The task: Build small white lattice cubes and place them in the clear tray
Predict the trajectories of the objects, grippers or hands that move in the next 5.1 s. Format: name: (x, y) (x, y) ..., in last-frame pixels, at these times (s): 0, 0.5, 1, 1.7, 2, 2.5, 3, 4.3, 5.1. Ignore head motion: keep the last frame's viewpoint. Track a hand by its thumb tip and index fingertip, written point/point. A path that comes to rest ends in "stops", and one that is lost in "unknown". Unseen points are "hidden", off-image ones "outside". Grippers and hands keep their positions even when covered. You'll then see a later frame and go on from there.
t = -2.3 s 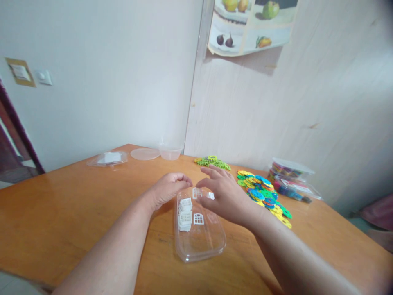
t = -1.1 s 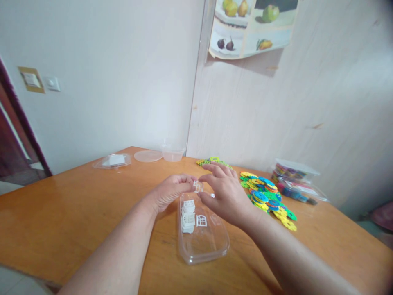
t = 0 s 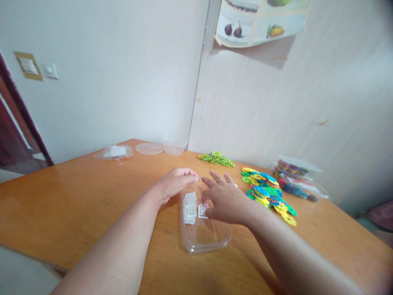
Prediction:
white lattice piece: hidden hidden hidden hidden hidden hidden hidden (204, 171) (196, 172)
right hand: (207, 212)/(203, 208) (207, 206)/(205, 204) (214, 189)/(209, 192) (213, 208)/(204, 214) (210, 212)/(202, 218) (214, 208)/(207, 213) (223, 180)/(219, 181) (207, 179)/(204, 168) (198, 179)/(197, 170)

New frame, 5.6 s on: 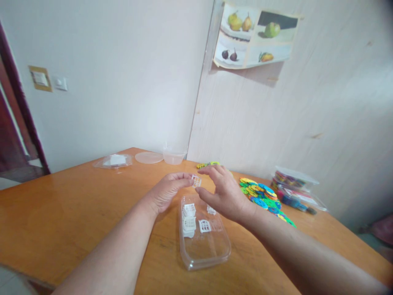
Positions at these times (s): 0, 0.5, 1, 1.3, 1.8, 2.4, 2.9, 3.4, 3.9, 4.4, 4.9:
white lattice piece: (196, 181) (199, 182) (199, 183) (198, 185) (199, 187) (203, 195) (205, 219) (204, 226) stops
white lattice piece: hidden hidden hidden hidden hidden hidden hidden hidden hidden (213, 204) (213, 188)
left hand: (195, 181)/(197, 181) (198, 183)/(200, 183) (196, 181)/(199, 185) (197, 186)/(201, 184) (199, 186)/(200, 188) (198, 185)/(198, 188) stops
right hand: (200, 189)/(198, 175) (199, 189)/(203, 182) (205, 185)/(205, 186) (202, 191)/(203, 190) (201, 196)/(201, 188) (206, 201)/(203, 192) (208, 225)/(204, 218) (209, 230)/(204, 221) (222, 194)/(218, 192) (215, 211)/(214, 202) (215, 195)/(214, 186)

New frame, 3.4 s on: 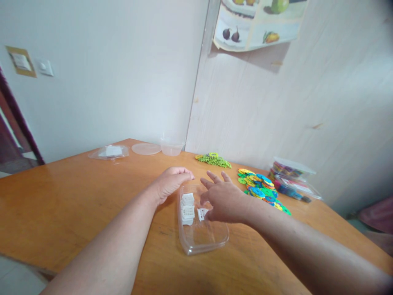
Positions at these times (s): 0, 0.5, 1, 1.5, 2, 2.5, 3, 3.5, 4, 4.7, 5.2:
white lattice piece: hidden hidden (211, 193) (212, 178) (197, 176) (197, 170) (196, 171) (198, 180) (204, 208) (202, 214) (200, 214)
left hand: (194, 176)/(195, 179) (194, 176)/(194, 178) (194, 176)/(195, 178) (195, 175)/(195, 177) (196, 173)/(199, 173) (193, 167)/(196, 174) (198, 171)/(200, 175) (196, 176)/(199, 179) (193, 171)/(195, 174) (193, 173)/(194, 175) (193, 177)/(194, 180)
right hand: (208, 218)/(202, 209) (220, 183)/(217, 182) (214, 200)/(212, 192) (214, 184)/(212, 176) (199, 183)/(197, 170) (203, 173)/(204, 177) (198, 178)/(199, 177) (201, 186)/(199, 177) (208, 216)/(203, 205) (205, 213)/(202, 199) (215, 216)/(209, 223)

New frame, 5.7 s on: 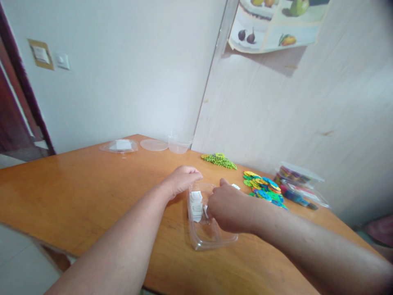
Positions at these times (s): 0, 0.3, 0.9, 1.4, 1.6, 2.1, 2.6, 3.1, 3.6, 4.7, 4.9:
white lattice piece: hidden hidden hidden hidden hidden (218, 192) (221, 187) (213, 170) (211, 167) (212, 195) (210, 205)
left hand: (203, 177)/(203, 180) (202, 177)/(201, 180) (198, 181)/(197, 184) (200, 180)/(198, 181) (200, 177)/(198, 179) (203, 175)/(199, 176) (202, 174)/(199, 176) (211, 172)/(216, 171) (208, 171)/(214, 172) (208, 171)/(206, 174) (206, 171)/(202, 174)
right hand: (220, 217)/(218, 220) (224, 192)/(216, 196) (232, 182)/(223, 182) (232, 183)/(224, 181) (229, 192)/(223, 184) (222, 198)/(218, 188) (225, 190)/(222, 184) (215, 177)/(215, 167) (212, 177)/(212, 167) (212, 199)/(209, 191) (209, 212)/(207, 203)

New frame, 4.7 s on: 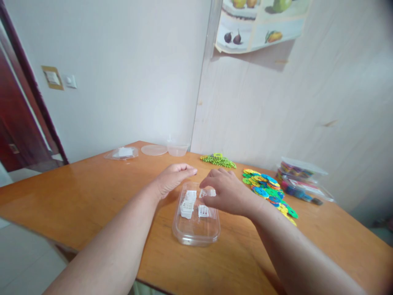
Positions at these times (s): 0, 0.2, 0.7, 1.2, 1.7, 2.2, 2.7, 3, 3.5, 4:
white lattice piece: (203, 194) (202, 204) (203, 201) (204, 210) (201, 208) (193, 207) (194, 206) (193, 206) (197, 209) (198, 208)
left hand: (198, 171)/(198, 175) (197, 172)/(196, 174) (198, 176)/(196, 178) (194, 185)/(194, 182) stops
right hand: (203, 198)/(201, 191) (201, 211)/(200, 202) (205, 205)/(202, 198) (210, 202)/(205, 196) (202, 211)/(202, 203) (188, 219)/(193, 203) (190, 216)/(195, 203) (190, 215)/(192, 203) (205, 203)/(201, 207) (199, 215)/(207, 206)

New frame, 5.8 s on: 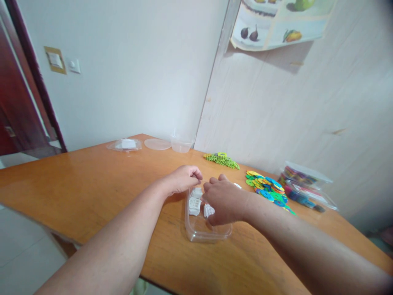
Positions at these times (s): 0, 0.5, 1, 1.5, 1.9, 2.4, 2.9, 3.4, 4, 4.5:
white lattice piece: hidden hidden hidden (218, 192) (221, 180) (209, 208) stops
white lattice piece: hidden hidden hidden hidden hidden hidden hidden (218, 193) (218, 192) (216, 177)
left hand: (199, 183)/(201, 180) (201, 183)/(201, 180) (200, 183)/(200, 181) (199, 183)/(199, 181) (200, 183)/(199, 181) (198, 183)/(200, 181) (196, 184)/(201, 181) (201, 183)/(200, 181) (201, 183)/(200, 182) (206, 173)/(205, 172)
right hand: (209, 222)/(209, 205) (212, 205)/(211, 197) (227, 190)/(222, 185) (222, 197)/(220, 190) (224, 185)/(222, 179) (215, 214)/(211, 205) (214, 217)/(211, 205) (226, 189)/(221, 183) (220, 198)/(220, 190) (218, 183)/(215, 174)

